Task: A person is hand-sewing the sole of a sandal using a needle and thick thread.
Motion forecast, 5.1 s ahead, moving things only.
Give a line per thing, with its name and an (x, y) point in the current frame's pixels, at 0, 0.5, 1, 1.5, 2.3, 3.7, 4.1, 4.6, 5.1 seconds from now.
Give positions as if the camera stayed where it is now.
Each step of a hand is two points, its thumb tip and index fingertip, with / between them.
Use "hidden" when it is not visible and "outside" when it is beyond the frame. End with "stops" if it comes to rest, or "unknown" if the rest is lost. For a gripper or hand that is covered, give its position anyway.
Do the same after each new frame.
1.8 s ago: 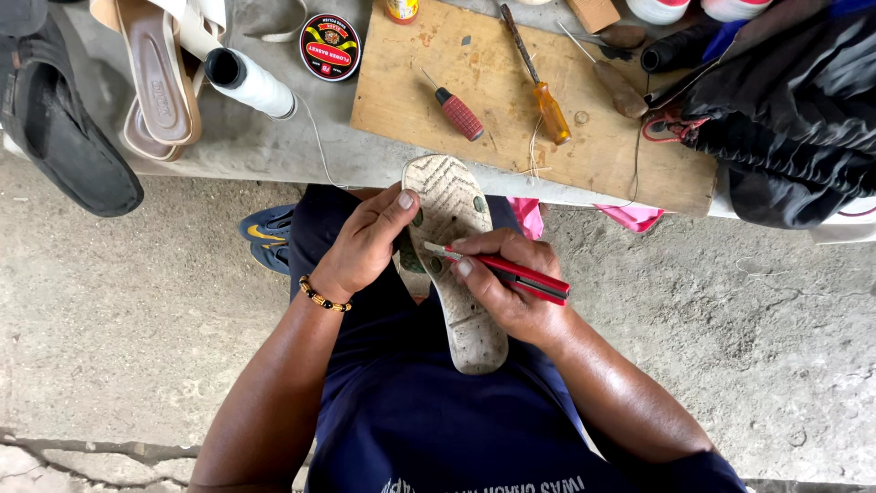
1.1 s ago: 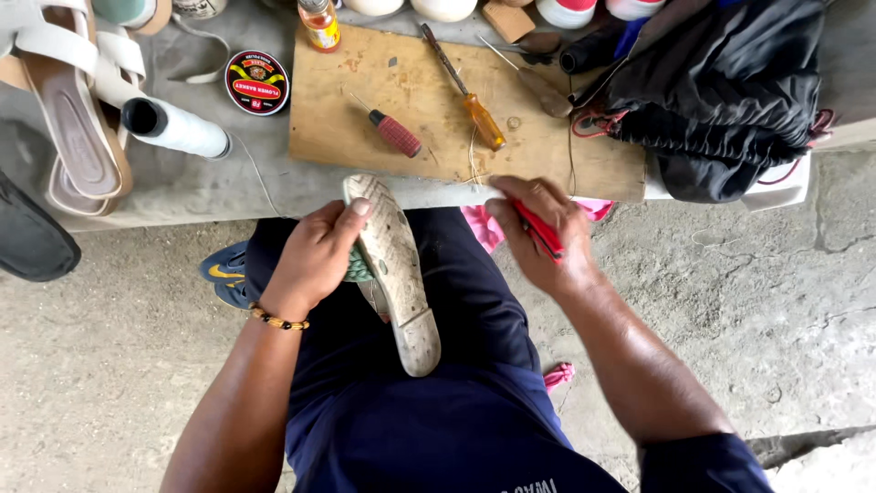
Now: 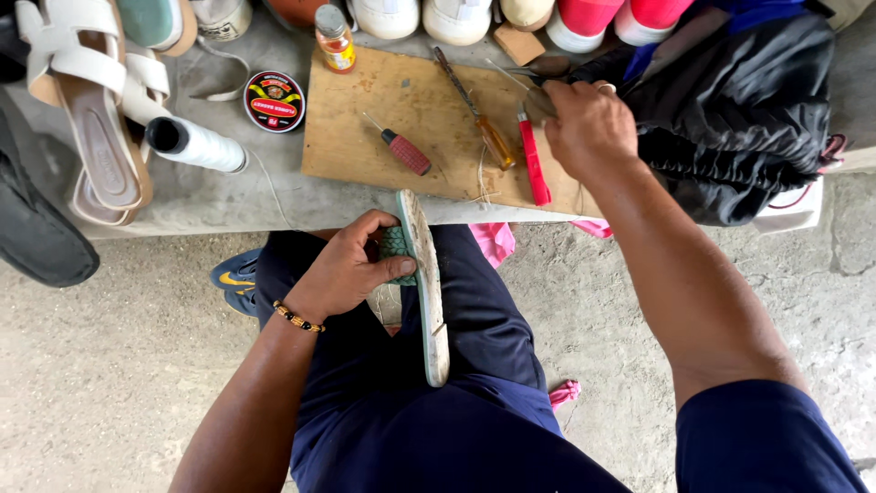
brown wooden-handled sewing awl: (538, 99) (514, 210) (465, 237) (465, 235) (440, 211) (453, 216) (468, 212) (465, 214) (460, 216)
thick white thread: (271, 188) (271, 188) (271, 188) (271, 188) (271, 188) (273, 194) (440, 230) (373, 192) (333, 199)
left hand: (415, 266)/(402, 238) (403, 245)/(400, 233) (408, 249)/(394, 218) (405, 252)/(391, 227) (432, 237)/(417, 215) (386, 155)/(461, 148) (418, 223)/(419, 214) (303, 203)/(317, 193) (455, 227)/(458, 218)
right hand: (546, 122)/(548, 89) (513, 216)/(493, 204) (467, 247)/(450, 224) (470, 251)/(452, 229) (487, 226)/(444, 219) (447, 252)/(423, 214) (458, 224)/(462, 229) (455, 226)/(446, 199) (433, 257)/(425, 239)

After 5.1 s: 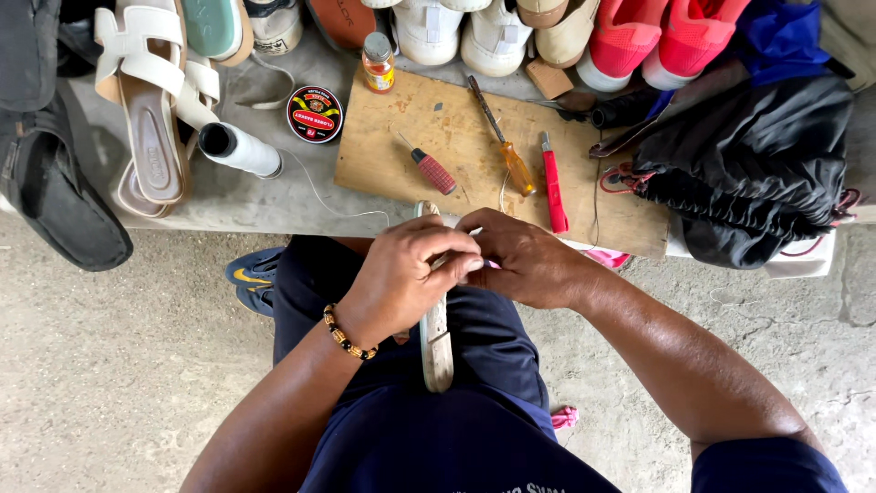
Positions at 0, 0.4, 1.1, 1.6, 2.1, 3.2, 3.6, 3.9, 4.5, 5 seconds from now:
mint green woven-strap sandal: (435, 315) (434, 292) (433, 292) (423, 309) stops
thick white thread: (363, 214) (367, 216) (345, 230) (391, 242) (359, 220) (325, 231) (349, 264) (394, 281) (363, 293) (346, 226)
left hand: (481, 254)/(484, 245) (316, 201)/(326, 202) (291, 240)/(295, 227) (376, 233)/(378, 228) (263, 268)/(282, 251) (124, 194)/(136, 200) (289, 238)/(257, 195) (409, 296)/(417, 237) (271, 267)/(279, 249) (141, 198)/(150, 177)
right hand: (456, 279)/(448, 261) (470, 256)/(473, 257) (476, 244)/(465, 219) (413, 260)/(402, 192) (456, 180)/(463, 111) (471, 258)/(454, 253) (414, 288)/(402, 281) (404, 297)/(391, 295) (440, 282)/(436, 273) (509, 259)/(509, 258)

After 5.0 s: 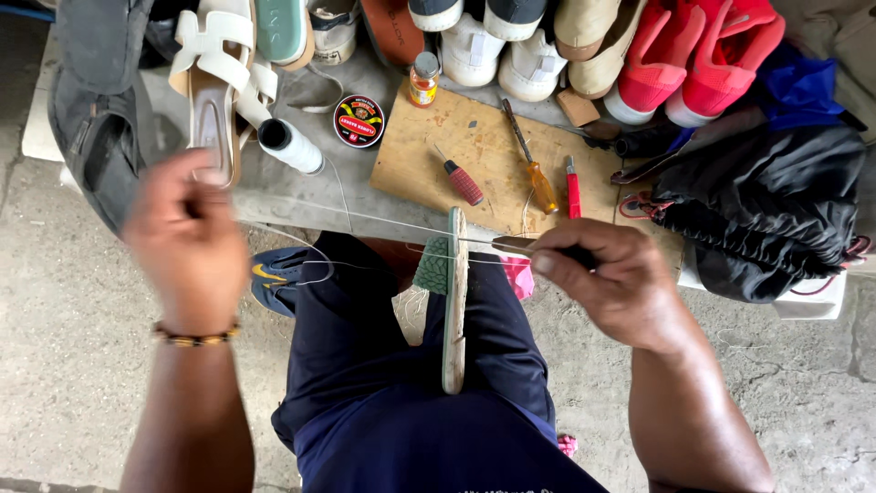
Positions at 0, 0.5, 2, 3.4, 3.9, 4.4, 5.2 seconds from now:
thick white thread: (376, 223) (448, 260) (391, 233) (410, 250) (418, 219) (350, 271) (412, 273)
left hand: (201, 176)/(211, 158) (430, 276)/(444, 237) (237, 204)/(240, 171) (444, 287)/(446, 275) (387, 253)/(396, 247) (315, 299)/(337, 282) (368, 263)/(376, 268)
right hand: (534, 261)/(534, 261) (472, 285)/(473, 284) (522, 261)/(521, 260) (481, 237)/(478, 244) (516, 176)/(512, 179) (354, 286)/(308, 249) (449, 278)/(447, 270)

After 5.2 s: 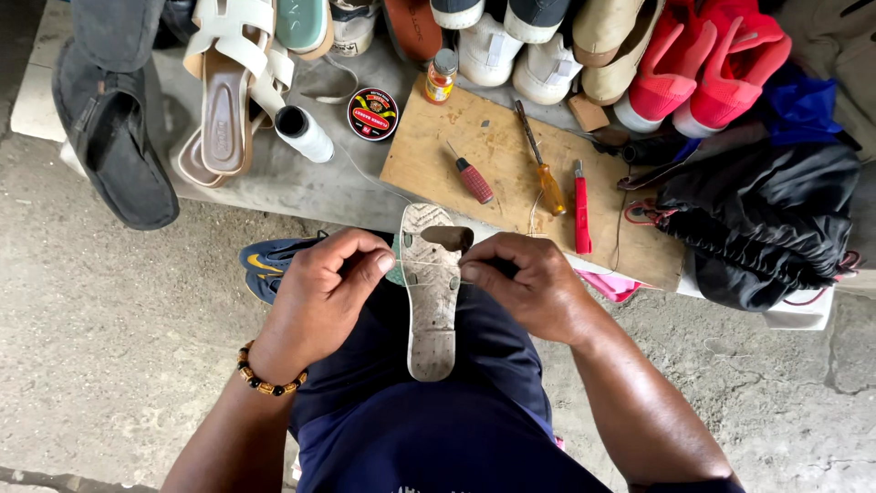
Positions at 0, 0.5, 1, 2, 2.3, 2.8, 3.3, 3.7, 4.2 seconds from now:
mint green woven-strap sandal: (431, 292) (431, 297) (445, 289) (450, 285) (431, 272) (427, 277) (453, 311) stops
brown wooden-handled sewing awl: (446, 237) (441, 237) (512, 252) (510, 255) (500, 242) (485, 237) (508, 261) (499, 256) (490, 257)
thick white thread: (427, 264) (362, 254) (373, 240) (331, 286) (331, 286) (331, 286) (312, 302) (342, 311) (340, 310)
left hand: (386, 251)/(393, 256) (275, 233)/(276, 248) outside (445, 289)/(445, 296) (412, 309)/(402, 292) (444, 349)/(407, 345) (390, 265)/(403, 253) (430, 311)/(445, 301) (439, 297)/(441, 296)
right hand: (464, 271)/(462, 263) (423, 248)/(426, 213) (512, 267)/(503, 247) (497, 254)/(496, 243) (486, 245)/(489, 234) (473, 239)/(467, 233) (498, 259)/(496, 258) (495, 257)/(487, 258) (494, 260)/(496, 268)

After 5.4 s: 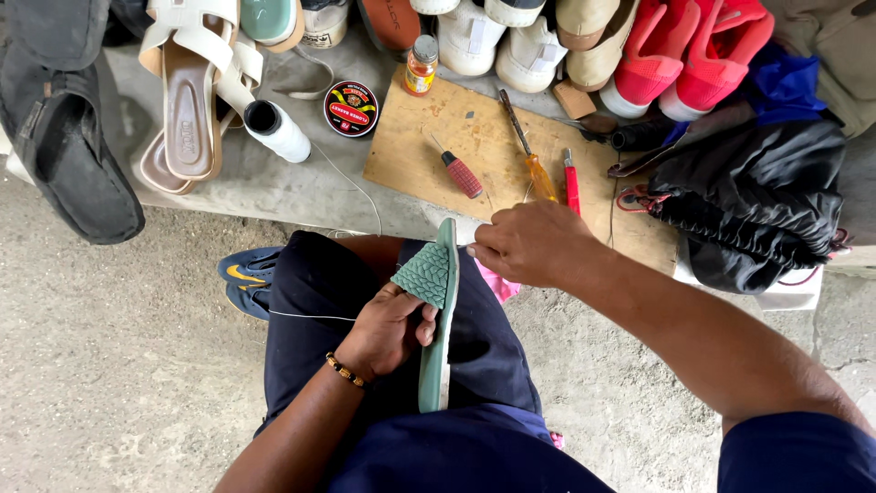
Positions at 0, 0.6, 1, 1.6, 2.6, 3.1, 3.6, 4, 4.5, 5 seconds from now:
mint green woven-strap sandal: (438, 310) (432, 308) (432, 306) (456, 301) (448, 302) stops
brown wooden-handled sewing awl: (469, 246) (479, 249) (485, 250) (565, 311) (482, 265) (483, 262) (583, 257) (660, 253) hidden hidden
thick white thread: (318, 316) (317, 314) (322, 315) (338, 313) (343, 320) (306, 299) (528, 248) (500, 242) (305, 324) (355, 306)
left hand: (430, 291)/(431, 294) (421, 295)/(419, 301) (429, 313)/(417, 299) (475, 307)/(447, 292) (479, 297)/(462, 268) (417, 280)/(404, 242) (446, 271)/(434, 251) (449, 268)/(440, 236) (404, 299)/(399, 320) (329, 300)/(317, 278)
right hand: (476, 251)/(498, 251) (452, 244)/(479, 253) (451, 245)/(496, 254) (593, 232)/(569, 265) (447, 262)/(467, 219) (454, 257)/(464, 224) (607, 245)/(605, 242) (628, 243)/(631, 248) (449, 264)/(482, 269) (448, 266)/(479, 272)

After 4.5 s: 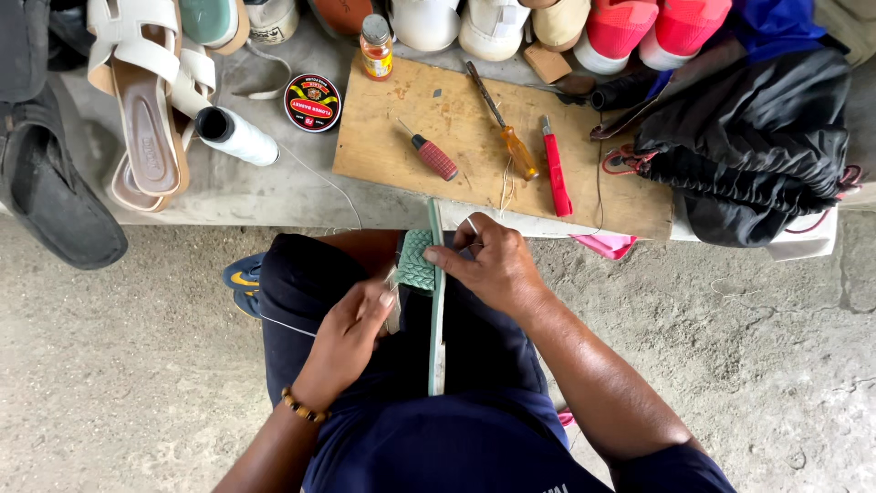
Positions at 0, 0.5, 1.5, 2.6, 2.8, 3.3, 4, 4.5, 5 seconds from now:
brown wooden-handled sewing awl: hidden hidden (500, 283) (474, 246) (470, 244) (462, 244) (464, 248) (465, 250) hidden
thick white thread: (294, 329) (343, 305) (461, 240) (290, 293) (290, 293) (290, 293) (290, 298) (379, 326) (313, 336)
left hand: (387, 294)/(386, 315) (316, 303)/(302, 281) (421, 265)/(413, 238) (443, 259)/(434, 233) (447, 260)/(439, 236) (450, 254)/(441, 238) (389, 265)/(396, 256) (337, 376)/(348, 356) (421, 287)/(431, 277)
right hand: (430, 254)/(465, 254) (431, 255)/(462, 258) (495, 280)/(481, 266) (504, 255)/(474, 245) (508, 249)/(473, 242) (502, 249)/(464, 247) (487, 247)/(454, 239) (486, 257)/(462, 248) (457, 256)/(469, 266)

